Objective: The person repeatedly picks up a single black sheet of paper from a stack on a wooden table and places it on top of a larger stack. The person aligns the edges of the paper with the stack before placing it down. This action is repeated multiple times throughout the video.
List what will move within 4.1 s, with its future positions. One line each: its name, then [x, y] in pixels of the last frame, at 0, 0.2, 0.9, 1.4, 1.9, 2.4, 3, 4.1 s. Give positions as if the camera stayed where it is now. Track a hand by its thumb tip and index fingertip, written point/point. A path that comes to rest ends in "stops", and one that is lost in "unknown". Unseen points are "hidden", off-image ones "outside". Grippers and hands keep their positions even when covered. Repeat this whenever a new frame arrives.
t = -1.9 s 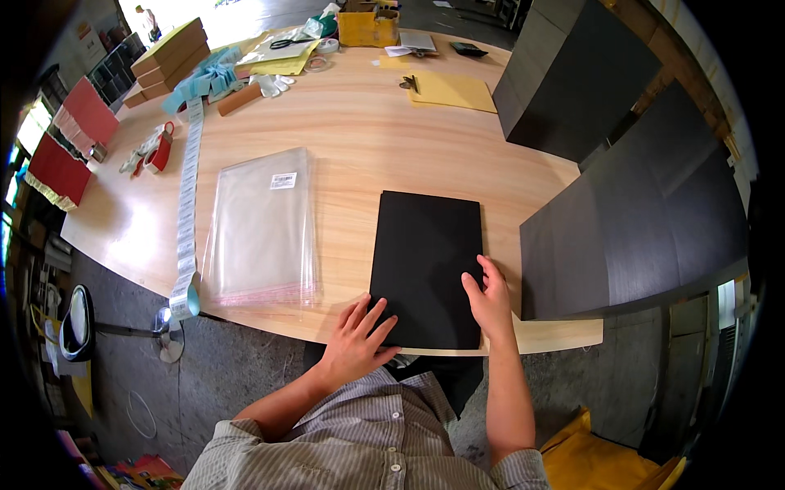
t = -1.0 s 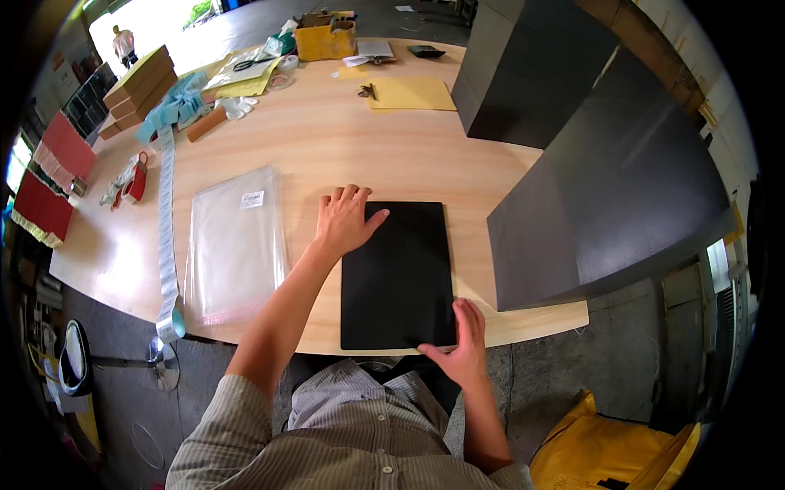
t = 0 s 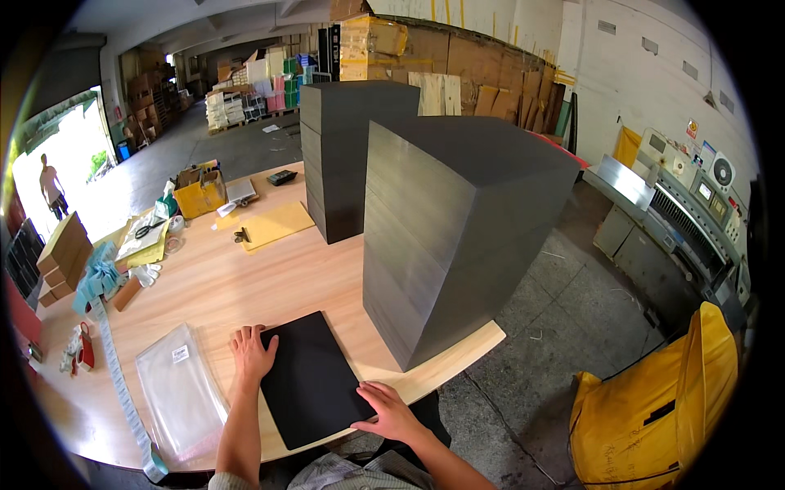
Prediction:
bunch of black paper sheets: [472, 145] [472, 145] [490, 168] [506, 173] stops
left hand: [275, 338]/[261, 328] [278, 327]/[264, 313] [443, 200]/[468, 166] [448, 195]/[470, 167] [447, 192]/[472, 165] stops
right hand: [353, 424]/[360, 387] [351, 424]/[358, 388] [492, 261]/[510, 230] [490, 229]/[504, 199] [482, 232]/[494, 204] [473, 232]/[483, 202] [472, 227]/[486, 201] [462, 226]/[482, 191]

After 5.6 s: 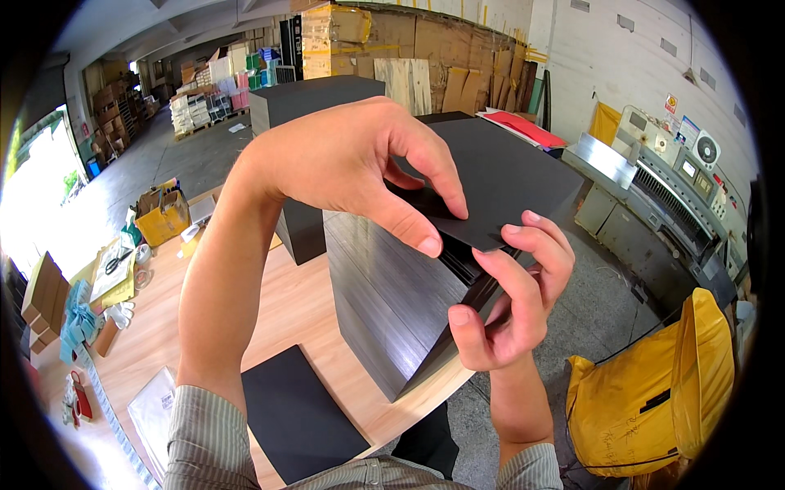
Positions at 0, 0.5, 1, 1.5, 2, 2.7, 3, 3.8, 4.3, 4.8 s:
right hand: [442, 301]/[475, 254] [448, 304]/[484, 278] [446, 302]/[475, 264] [445, 301]/[474, 262] [449, 304]/[482, 264] [447, 302]/[477, 261] [446, 301]/[476, 260] [446, 302]/[481, 257] stops

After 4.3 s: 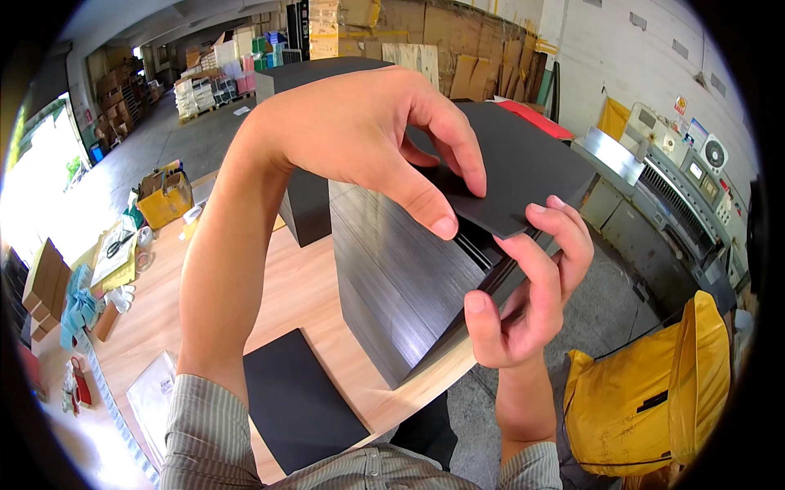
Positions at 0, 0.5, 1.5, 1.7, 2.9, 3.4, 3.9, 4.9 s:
right hand: [459, 288]/[497, 239] [459, 290]/[498, 236] [473, 296]/[513, 226] [474, 278]/[509, 227] [466, 261]/[510, 230] [462, 262]/[502, 233] [447, 284]/[495, 259] [449, 282]/[488, 242]

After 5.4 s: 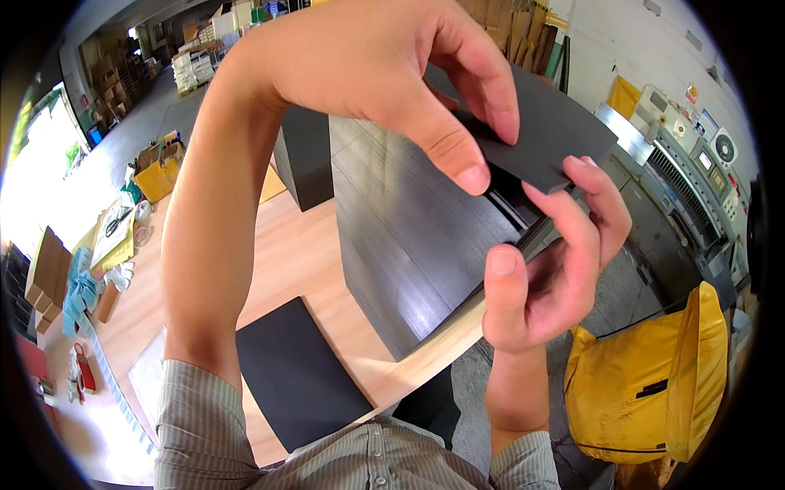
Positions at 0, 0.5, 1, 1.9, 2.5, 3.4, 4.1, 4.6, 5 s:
bunch of black paper sheets: [540, 119] [532, 118] [533, 117] [533, 115] [532, 110] [530, 107] [534, 101] [535, 99] [540, 97]
left hand: [462, 186]/[508, 142] [470, 196]/[517, 146] [477, 199]/[513, 147] [483, 204]/[516, 149] [476, 196]/[512, 148] [453, 182]/[495, 137] [445, 196]/[493, 138] [446, 192]/[490, 137] [459, 197]/[491, 139]
right hand: [488, 252]/[539, 177] [489, 251]/[539, 173] [495, 249]/[542, 173] [497, 248]/[541, 175] [494, 249]/[539, 176] [528, 226]/[537, 190] [531, 209]/[534, 194] [526, 205]/[531, 191] [529, 202]/[533, 184]

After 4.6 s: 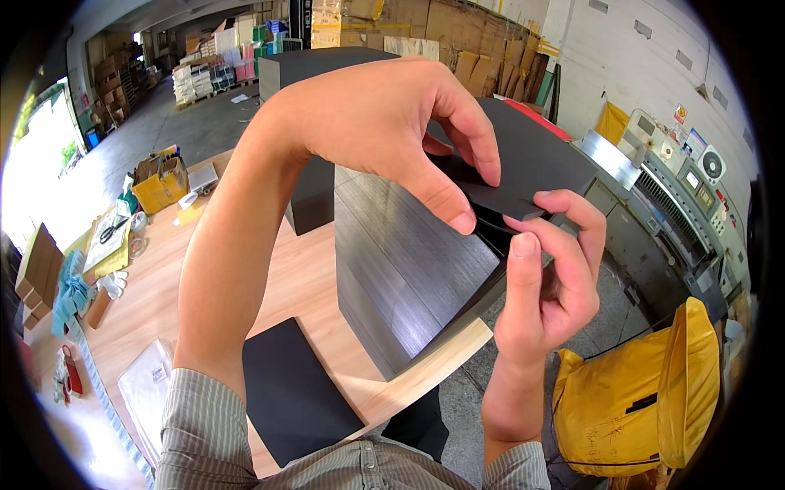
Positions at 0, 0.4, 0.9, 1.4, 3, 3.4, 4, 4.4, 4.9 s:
bunch of black paper sheets: [519, 149] [523, 148] [521, 146] [520, 142] [530, 134] [553, 188] [261, 389] [285, 377] [312, 382]
left hand: [443, 226]/[480, 180] [453, 230]/[481, 182] [457, 222]/[477, 179] [456, 222]/[478, 182] [497, 170]/[504, 146] unknown
right hand: [507, 237]/[512, 225] [510, 234]/[514, 220] [502, 241]/[512, 221] [499, 244]/[524, 227] [575, 118]/[570, 125] [620, 92]/[590, 77] [303, 391]/[302, 389] [328, 370]/[322, 358] [352, 366]/[355, 343]

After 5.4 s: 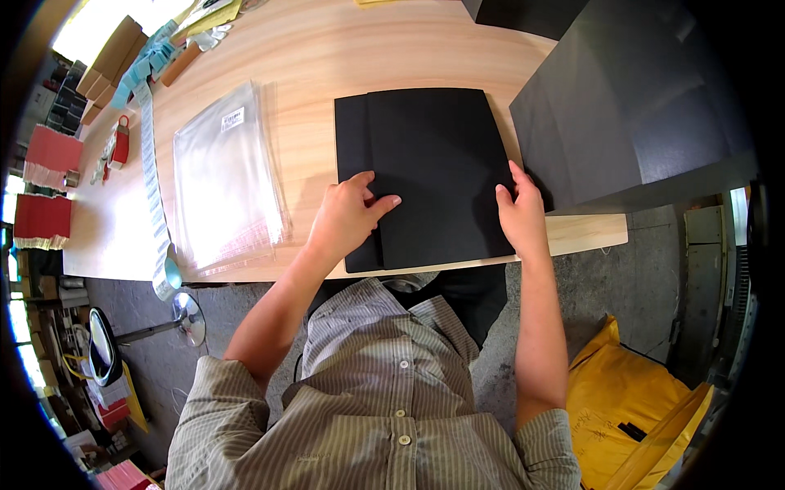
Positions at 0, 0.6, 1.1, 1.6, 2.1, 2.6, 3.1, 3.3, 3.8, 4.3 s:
left hand: [394, 200]/[369, 177] [387, 202]/[362, 178] [375, 282]/[354, 214] [371, 284]/[368, 249] [370, 278]/[367, 249] [370, 277]/[374, 242] [371, 278]/[382, 245] [371, 278]/[382, 244] [369, 277]/[382, 243] [418, 274]/[423, 221]
right hand: [499, 185]/[508, 164] [497, 188]/[508, 163] [499, 190]/[509, 163] [501, 197]/[511, 170] [499, 195]/[509, 167] [495, 191]/[503, 163] [494, 192]/[496, 164] [495, 192]/[496, 164] [460, 207]/[472, 170] [330, 332]/[320, 271]

